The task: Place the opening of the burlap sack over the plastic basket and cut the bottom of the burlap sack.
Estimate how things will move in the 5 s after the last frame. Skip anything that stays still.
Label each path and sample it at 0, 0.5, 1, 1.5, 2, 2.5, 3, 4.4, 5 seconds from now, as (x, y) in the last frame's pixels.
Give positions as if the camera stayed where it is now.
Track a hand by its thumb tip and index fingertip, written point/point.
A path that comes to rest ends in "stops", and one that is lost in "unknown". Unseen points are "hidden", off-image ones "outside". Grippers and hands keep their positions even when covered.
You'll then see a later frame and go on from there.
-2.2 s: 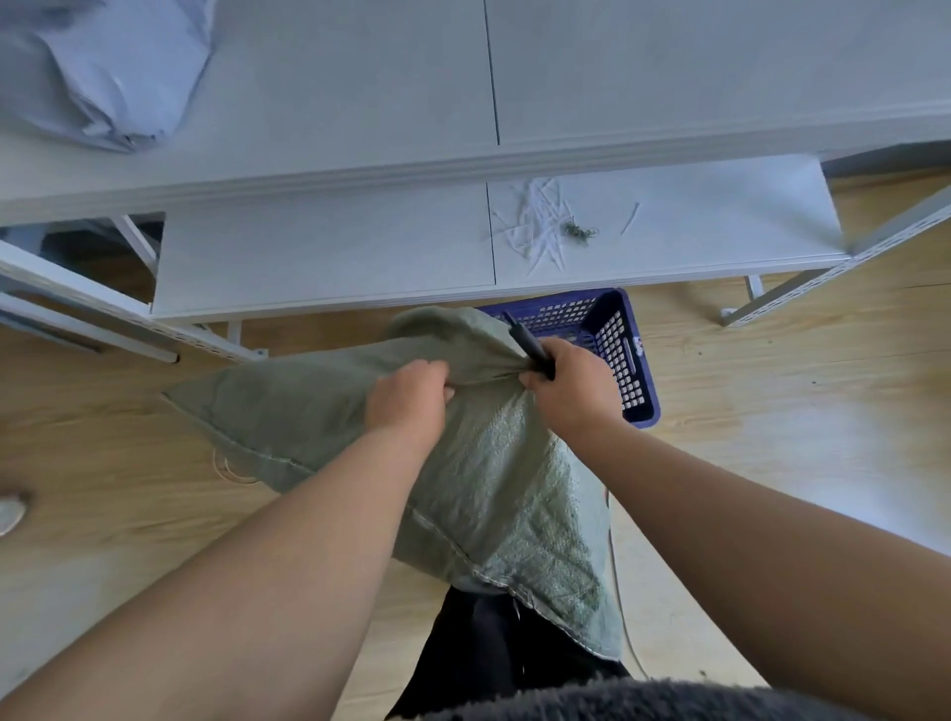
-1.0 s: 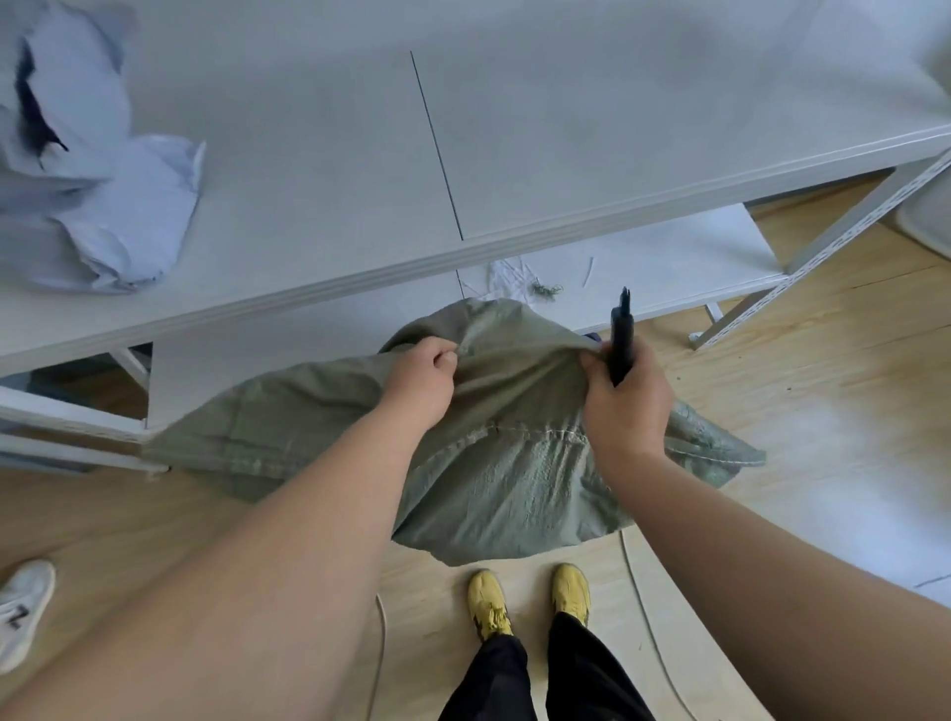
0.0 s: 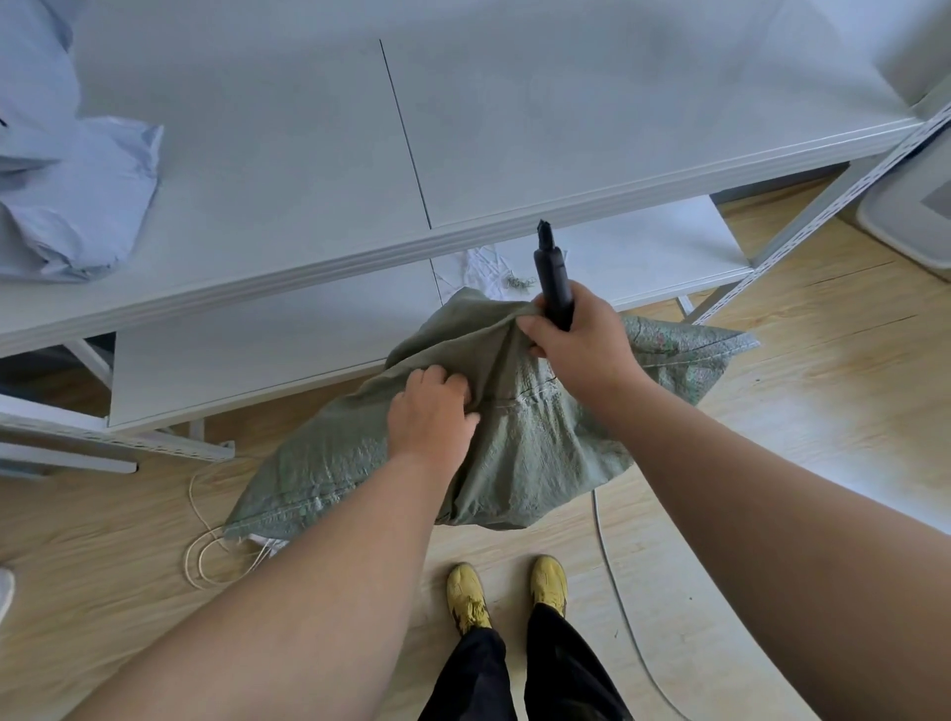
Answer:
green woven sack: (498, 413) (494, 416) (482, 422) (476, 435) (540, 437) (616, 454) (618, 439) (588, 369) (591, 380)
black utility knife: (556, 288) (547, 287) (521, 370) (572, 343) (656, 350) (675, 361) (699, 309) (730, 135) (680, 159)
left hand: (478, 405)/(463, 391) (443, 386)/(445, 392) (511, 447)/(492, 472) (436, 419)/(446, 390) (481, 405)/(491, 392) (538, 436)/(524, 425) (491, 306)/(488, 320) (392, 217)/(404, 218) (580, 259)/(526, 131)
right hand: (521, 317)/(533, 316) (525, 312)/(531, 311) (509, 394)/(505, 385) (578, 362)/(573, 361) (666, 365)/(665, 361) (697, 415)/(700, 378) (713, 382)/(757, 332) (730, 178)/(721, 173) (657, 203)/(668, 188)

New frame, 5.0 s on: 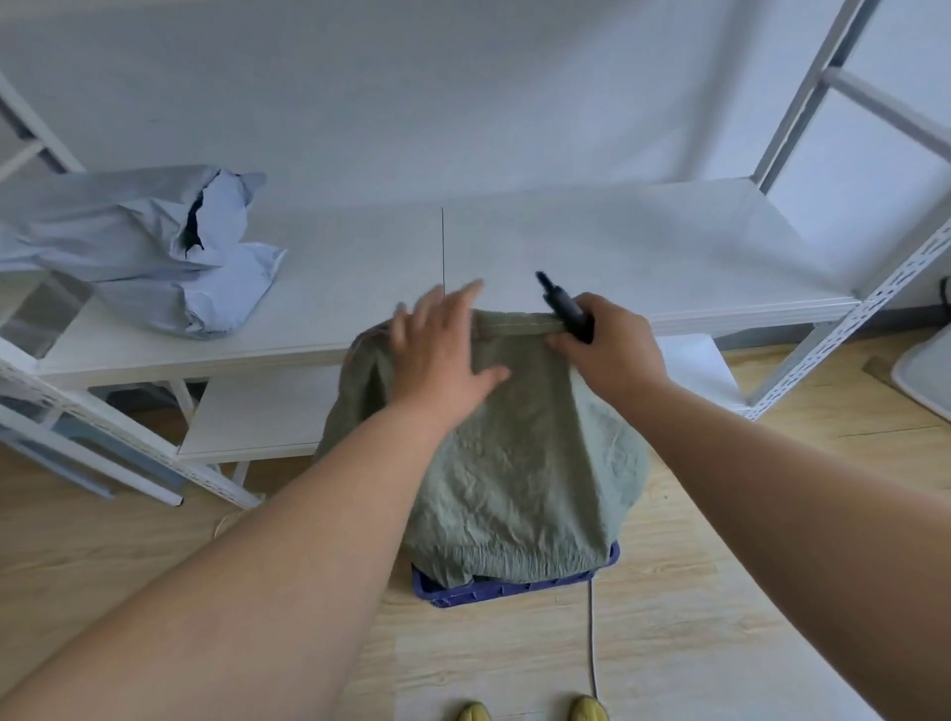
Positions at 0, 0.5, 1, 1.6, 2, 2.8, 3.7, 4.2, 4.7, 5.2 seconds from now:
green woven sack: (505, 446) (515, 463) (571, 461) (591, 408) (596, 410) (565, 426) (534, 410) (526, 424) (505, 440) (491, 417)
black utility knife: (569, 311) (640, 359) (696, 322) (721, 274) (695, 266) (621, 263) (599, 256) (577, 278) (499, 311) (538, 278)
left hand: (505, 363)/(476, 286) (522, 330)/(526, 330) (623, 314)/(616, 316) (530, 281)/(540, 276) (536, 278)/(540, 277) (553, 375)/(509, 336) (505, 302)/(510, 296) (449, 364)/(445, 330) (450, 342)/(477, 341) (413, 323)/(405, 330)
right hand: (556, 335)/(563, 327) (631, 395)/(629, 372) (695, 360)/(697, 349) (722, 289)/(712, 291) (690, 283)/(687, 291) (587, 280)/(605, 287) (578, 270)/(577, 277) (544, 301)/(557, 293) (480, 358)/(481, 313) (526, 312)/(523, 290)

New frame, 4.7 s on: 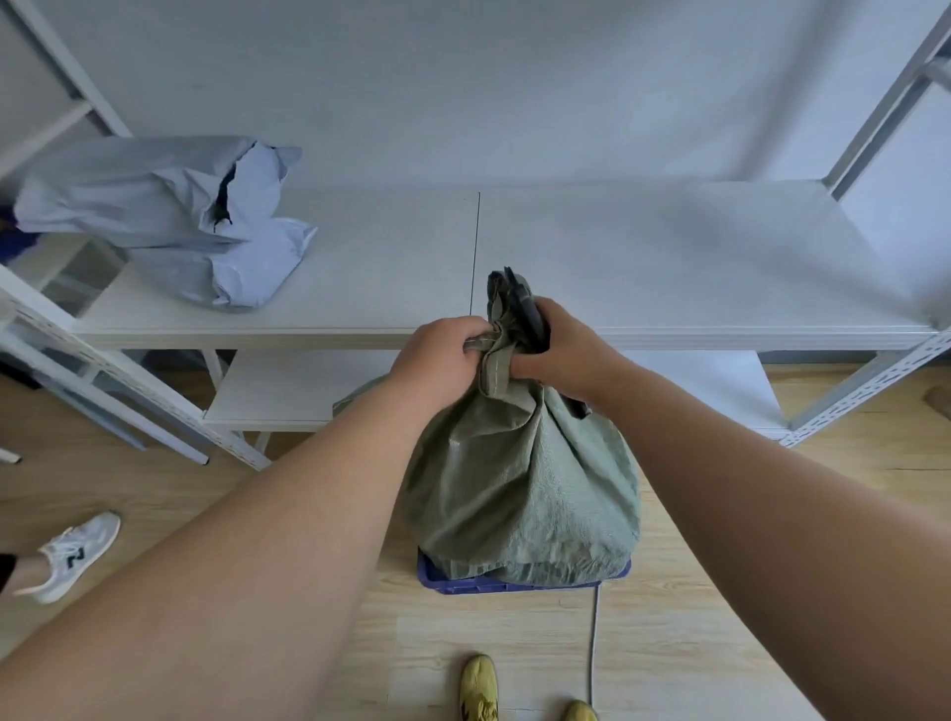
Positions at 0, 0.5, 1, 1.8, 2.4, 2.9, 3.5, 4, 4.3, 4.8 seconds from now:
green woven sack: (520, 453) (507, 429) (524, 424) (537, 398) (542, 387) (537, 407) (534, 385) (539, 363) (530, 329) (520, 339)
black utility knife: (528, 315) (573, 283) (597, 265) (597, 279) (603, 279) (596, 370) (593, 336) (603, 305) (605, 279) (601, 341)
left hand: (472, 344)/(501, 344) (434, 320)/(425, 328) (494, 315)/(482, 311) (548, 273)/(541, 270) (575, 336)/(514, 287) (542, 335)/(521, 341) (518, 354)/(523, 361) (520, 315)/(520, 330) (576, 356)/(559, 336) (541, 282)/(540, 276)
right hand: (501, 365)/(508, 315) (556, 319)/(556, 295) (555, 294)/(575, 294) (557, 306)/(569, 289) (556, 303)/(567, 300) (539, 394)/(567, 366) (555, 346)/(568, 332) (559, 309)/(575, 309) (548, 280)/(572, 285) (552, 347)/(579, 351)

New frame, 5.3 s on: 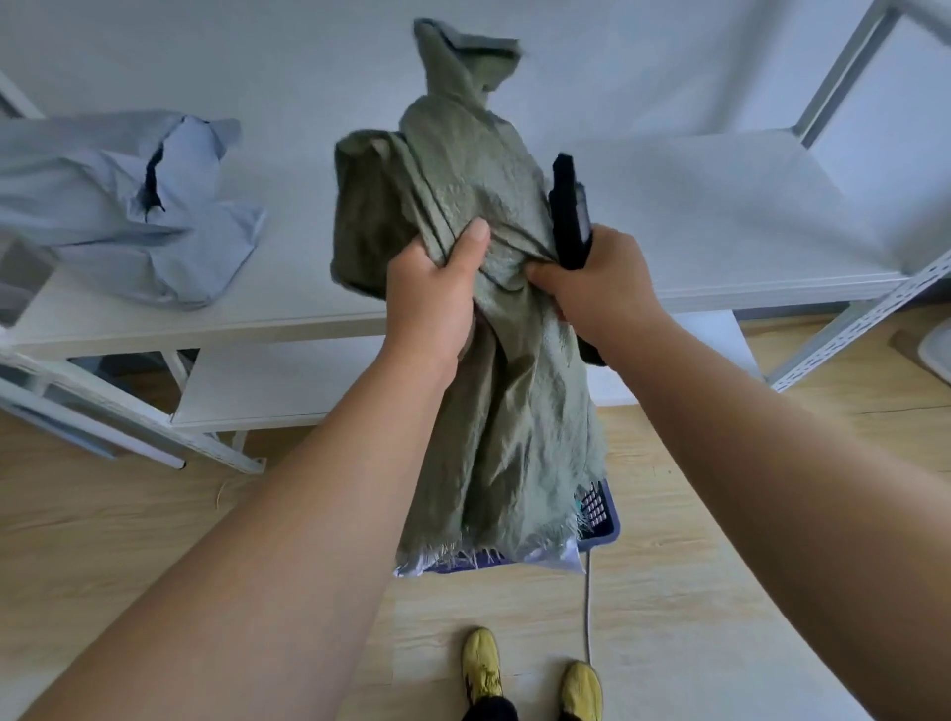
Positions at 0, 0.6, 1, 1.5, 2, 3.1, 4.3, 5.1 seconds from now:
green woven sack: (490, 305) (482, 302) (464, 367) (490, 360) (495, 353) (469, 299) (449, 331) (430, 302)
black utility knife: (574, 245) (543, 245) (559, 329) (603, 291) (585, 256) (569, 288) (541, 295) (539, 280)
left hand: (480, 218)/(476, 212) (527, 313)/(492, 292) (474, 323)/(451, 323) (521, 299)/(493, 297) (498, 291)/(478, 290) (514, 261)/(496, 254) (516, 372)/(467, 352) (499, 296)/(478, 292)
right hand: (528, 265)/(552, 265) (516, 268)/(539, 270) (511, 349)/(526, 320) (579, 301)/(586, 287) (559, 268)/(572, 262) (525, 302)/(542, 304) (498, 304)/(510, 300) (510, 302)/(518, 295)

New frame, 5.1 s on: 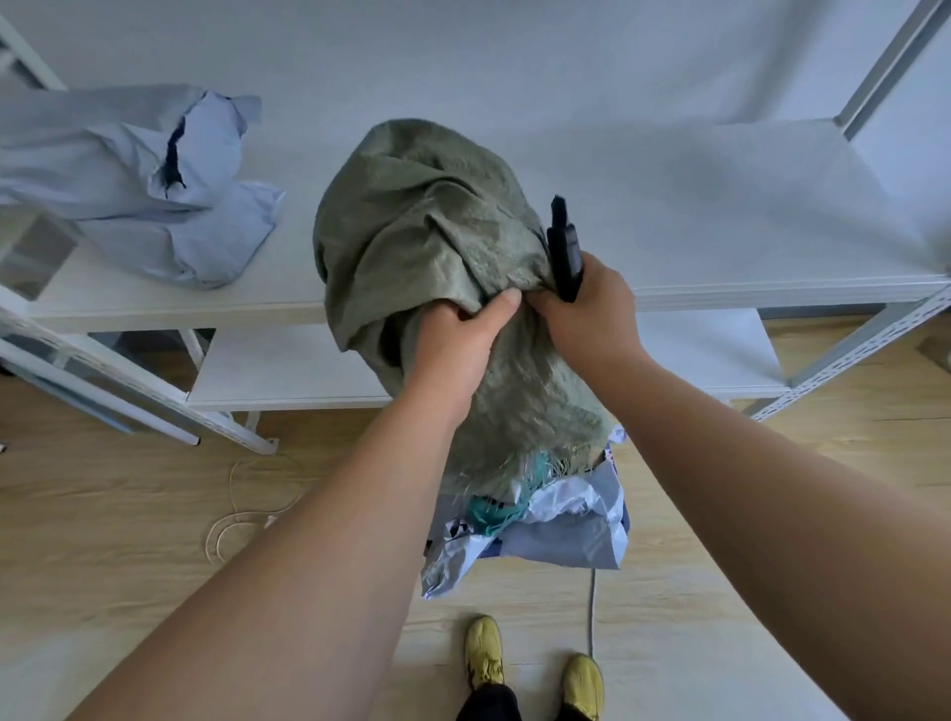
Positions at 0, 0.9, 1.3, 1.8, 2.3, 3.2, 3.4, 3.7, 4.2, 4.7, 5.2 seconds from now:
green woven sack: (453, 290) (431, 300) (402, 301) (402, 272) (405, 271) (393, 275) (394, 271) (373, 258) (376, 247) (368, 243) (403, 243)
black utility knife: (568, 271) (526, 282) (521, 337) (520, 276) (536, 248) (525, 271) (532, 295) (523, 345) (542, 292) (566, 277) (591, 364)
left hand: (526, 286)/(503, 281) (504, 347)/(477, 348) (479, 317)/(463, 321) (449, 262)/(439, 268) (460, 277)/(449, 287) (490, 345)/(481, 338) (466, 329)/(458, 335) (477, 300)/(467, 314) (506, 384)/(453, 346) (515, 317)/(517, 318) (560, 309)/(552, 305)
right hand: (536, 293)/(545, 286) (482, 292)/(503, 291) (475, 377)/(498, 327) (481, 287)/(504, 290) (498, 254)/(516, 250) (477, 277)/(502, 280) (476, 313)/(505, 292) (472, 355)/(492, 337) (494, 302)/(511, 298) (506, 286)/(522, 259) (533, 363)/(552, 348)

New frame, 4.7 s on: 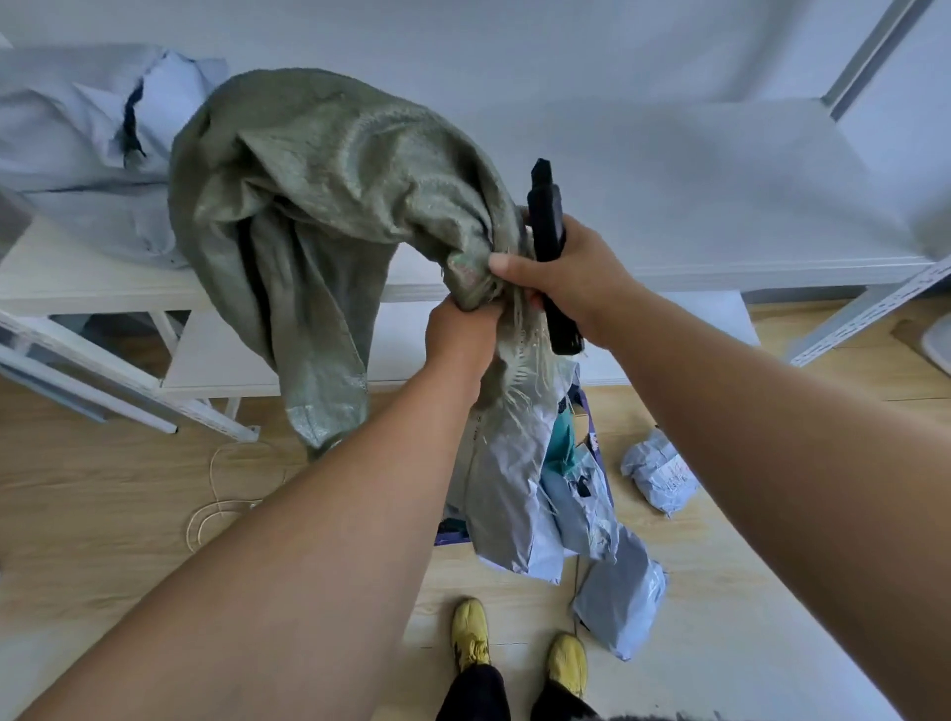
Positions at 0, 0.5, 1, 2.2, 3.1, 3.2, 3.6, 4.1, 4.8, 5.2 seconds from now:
green woven sack: (342, 216) (380, 216) (357, 208) (397, 217) (407, 230) (411, 220) (408, 225) (411, 202) (372, 233) (383, 250)
black utility knife: (551, 253) (576, 344) (562, 284) (581, 356) (621, 369) (618, 373) (616, 380) (575, 405) (696, 396) (741, 385)
flat gray plastic mailer: hidden hidden hidden hidden hidden hidden (491, 404) (540, 414) (618, 445) (637, 408)
left hand: (498, 295)/(501, 297) (545, 287)/(536, 282) (544, 342)/(530, 312) (569, 278)/(534, 267) (507, 262)/(493, 235) (497, 251)/(481, 223) (515, 248)/(494, 223) (519, 192)/(503, 185) (378, 285)/(358, 281) (440, 336)/(403, 306)
right hand: (488, 262)/(506, 234) (517, 343)/(537, 327) (503, 280)/(522, 285) (562, 318)/(562, 316) (578, 355)/(586, 342) (572, 360)/(579, 346) (578, 368)/(583, 356) (522, 424)/(563, 409) (683, 424)/(680, 415) (719, 407)/(716, 392)

